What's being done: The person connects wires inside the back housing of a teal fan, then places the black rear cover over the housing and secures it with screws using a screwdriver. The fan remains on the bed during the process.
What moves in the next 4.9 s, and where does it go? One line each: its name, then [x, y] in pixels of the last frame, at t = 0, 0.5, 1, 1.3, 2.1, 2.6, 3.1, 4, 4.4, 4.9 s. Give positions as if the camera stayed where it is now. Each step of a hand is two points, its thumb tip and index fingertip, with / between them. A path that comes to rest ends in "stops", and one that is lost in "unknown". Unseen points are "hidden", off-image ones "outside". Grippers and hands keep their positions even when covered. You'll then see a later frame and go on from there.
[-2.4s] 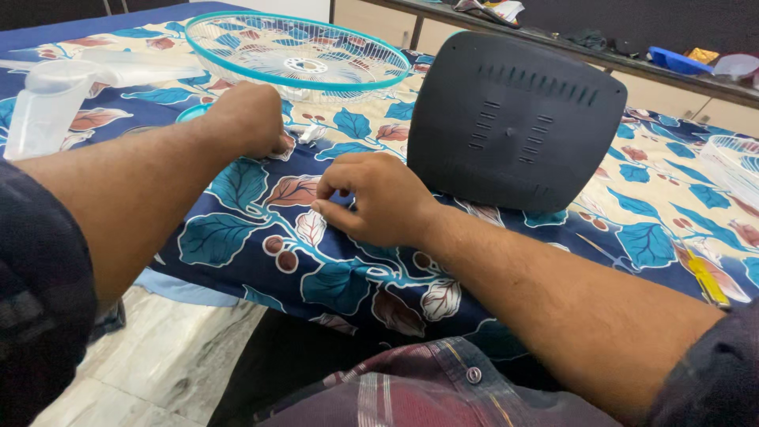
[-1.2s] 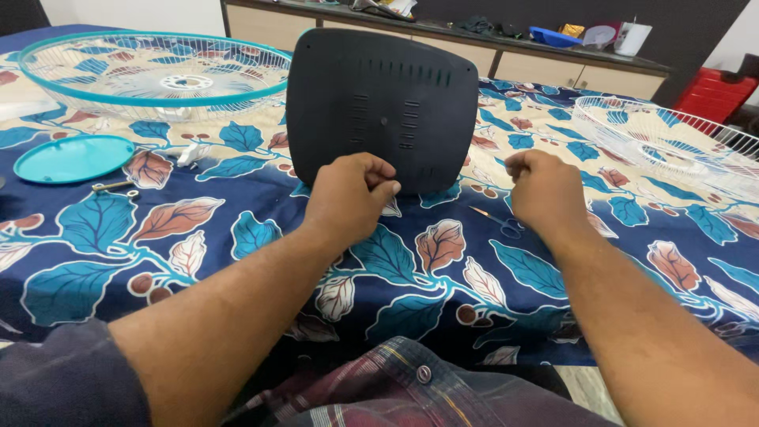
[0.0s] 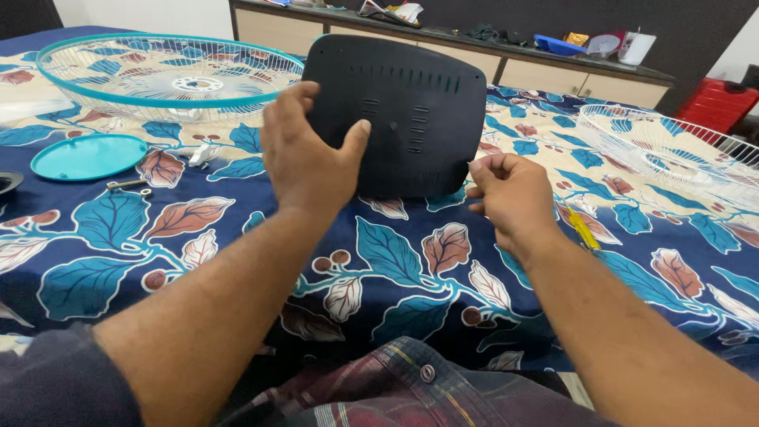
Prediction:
yellow screwdriver: [581, 229] [581, 229] [581, 229] [581, 229] [581, 229] [581, 229] [581, 229] [569, 218] [506, 210] [487, 218]
left hand: [365, 131]/[316, 95] [359, 169]/[318, 140] [357, 155]/[315, 146] [359, 157]/[316, 147] [359, 161]/[315, 146] [357, 161]/[313, 149] [357, 158]/[311, 149] [355, 162]/[307, 148] stops
right hand: [471, 167]/[469, 173] [467, 187]/[467, 188] [468, 190]/[470, 188] [467, 181]/[469, 180] [463, 180]/[460, 166] [461, 181]/[454, 172] [466, 178]/[458, 166] [557, 227]/[593, 225] [517, 227]/[519, 214] [490, 232]/[494, 222]

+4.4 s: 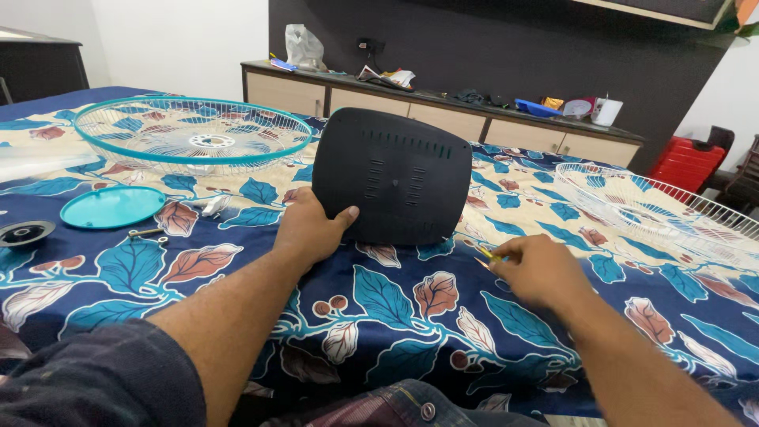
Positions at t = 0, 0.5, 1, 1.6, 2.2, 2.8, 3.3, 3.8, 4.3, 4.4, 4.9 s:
yellow screwdriver: [487, 254] [470, 261] [470, 259] [467, 254] [468, 255] [464, 249] [476, 268] [476, 272] [472, 262] [473, 263] [477, 273]
right hand: [499, 269]/[501, 257] [474, 274]/[478, 264] [475, 267]/[478, 261] [468, 255]/[472, 271] [469, 250]/[467, 265] [464, 255]/[479, 259] [470, 245]/[460, 258] [468, 247]/[455, 259] [470, 249]/[459, 260] [470, 246]/[457, 260] [463, 250]/[458, 257]

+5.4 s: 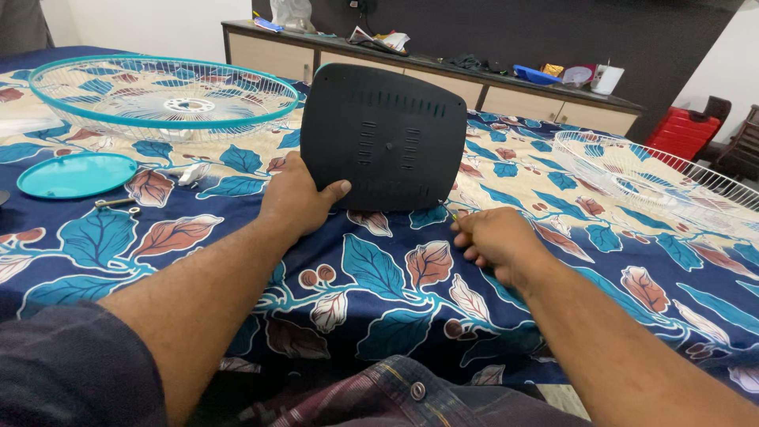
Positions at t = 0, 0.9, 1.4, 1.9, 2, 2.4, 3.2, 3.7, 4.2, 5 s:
teal fan with black cover: [384, 139] [385, 138] [386, 138] [387, 137] [386, 139] [385, 140] [385, 140] [383, 137] [385, 141] [403, 139]
yellow screwdriver: [459, 223] [466, 229] [468, 230] [467, 226] [467, 225] [468, 221] [459, 209] [453, 203] [470, 224] [550, 236]
small silver screw: [440, 203] [443, 202] [443, 201] [443, 199] [444, 201] [441, 202] [438, 199] [439, 196] [439, 199] [461, 198]
left hand: [346, 187]/[297, 164] [347, 187]/[300, 163] [347, 187]/[300, 163] [348, 187]/[302, 163] [347, 187]/[302, 164] [347, 189]/[301, 165] [342, 190]/[299, 162] [341, 188]/[300, 162] [342, 191]/[303, 159] [406, 160]/[401, 154]
right hand: [459, 223]/[455, 233] [463, 216]/[456, 228] [464, 215]/[456, 228] [466, 211]/[457, 227] [462, 213]/[458, 228] [466, 209]/[456, 225] [460, 203]/[456, 218] [452, 213]/[463, 216] [457, 208]/[450, 221] [530, 229]/[535, 224]

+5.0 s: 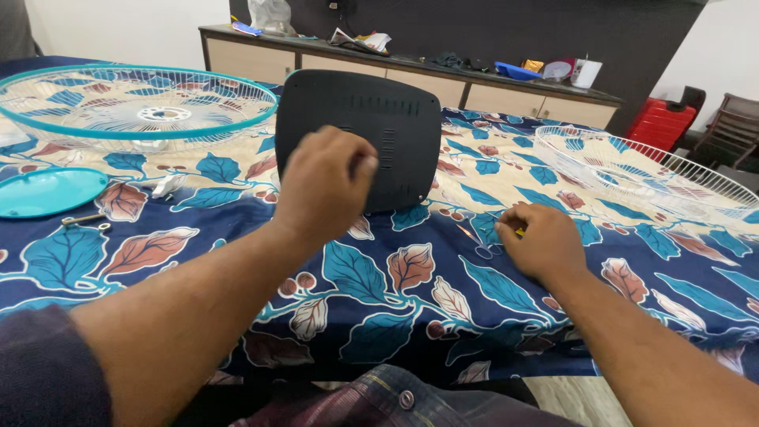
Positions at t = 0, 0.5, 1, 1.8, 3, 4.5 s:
teal fan with black cover: [362, 136] [362, 136] [362, 136] [362, 136] [396, 148] [396, 146]
yellow screwdriver: [519, 231] hidden hidden [541, 242] stops
small silver screw: hidden hidden hidden [422, 218] [377, 212] [361, 215]
left hand: [369, 163]/[365, 157] [463, 213]/[458, 212] [465, 211]/[462, 206] [401, 204]/[390, 181] [351, 223]/[344, 172] [355, 224]/[337, 175]
right hand: [501, 225]/[506, 220] [502, 231]/[507, 230] [505, 227]/[510, 226] [430, 217]/[428, 217] [381, 220]/[381, 213] [362, 215]/[373, 222]

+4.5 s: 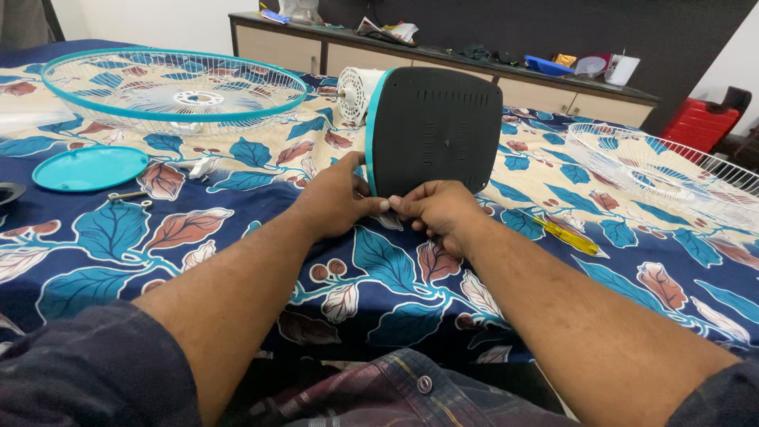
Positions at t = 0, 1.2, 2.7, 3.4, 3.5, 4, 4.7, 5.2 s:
yellow screwdriver: [568, 236] [565, 234] [440, 229] [439, 220] [437, 215] [432, 220] [419, 223] [426, 221]
right hand: [391, 202]/[401, 209] [568, 233]/[585, 225] [434, 233]/[435, 216] [437, 226]/[435, 211] [437, 218]/[436, 208] [420, 226]/[430, 215] [419, 232]/[428, 234] [423, 230]/[429, 225]

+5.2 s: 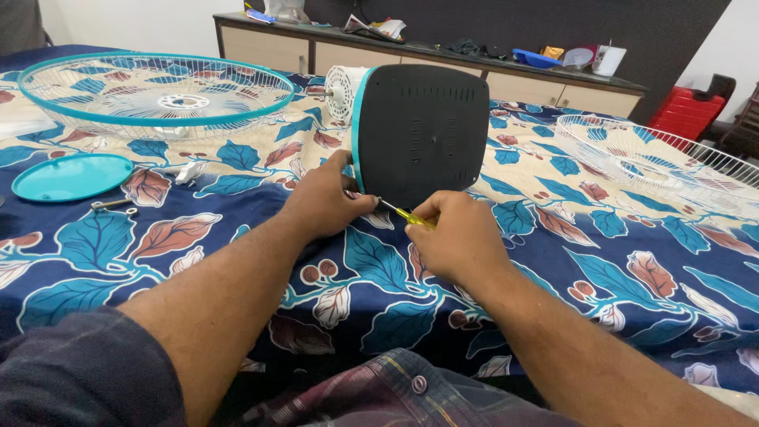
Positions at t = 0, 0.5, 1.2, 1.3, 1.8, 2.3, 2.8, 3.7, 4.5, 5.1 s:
yellow screwdriver: [414, 219] [401, 212] [402, 209] [400, 210] [405, 213] [417, 223] [415, 222] [419, 224] [397, 214] [410, 221]
right hand: [412, 229]/[419, 223] [406, 217]/[413, 223] [410, 215]/[420, 214] [408, 210]/[419, 217] [413, 221]/[416, 217] [406, 210]/[408, 221] [411, 203]/[409, 220] [409, 204]/[406, 224] [396, 222]/[401, 216] [400, 215]/[402, 219]

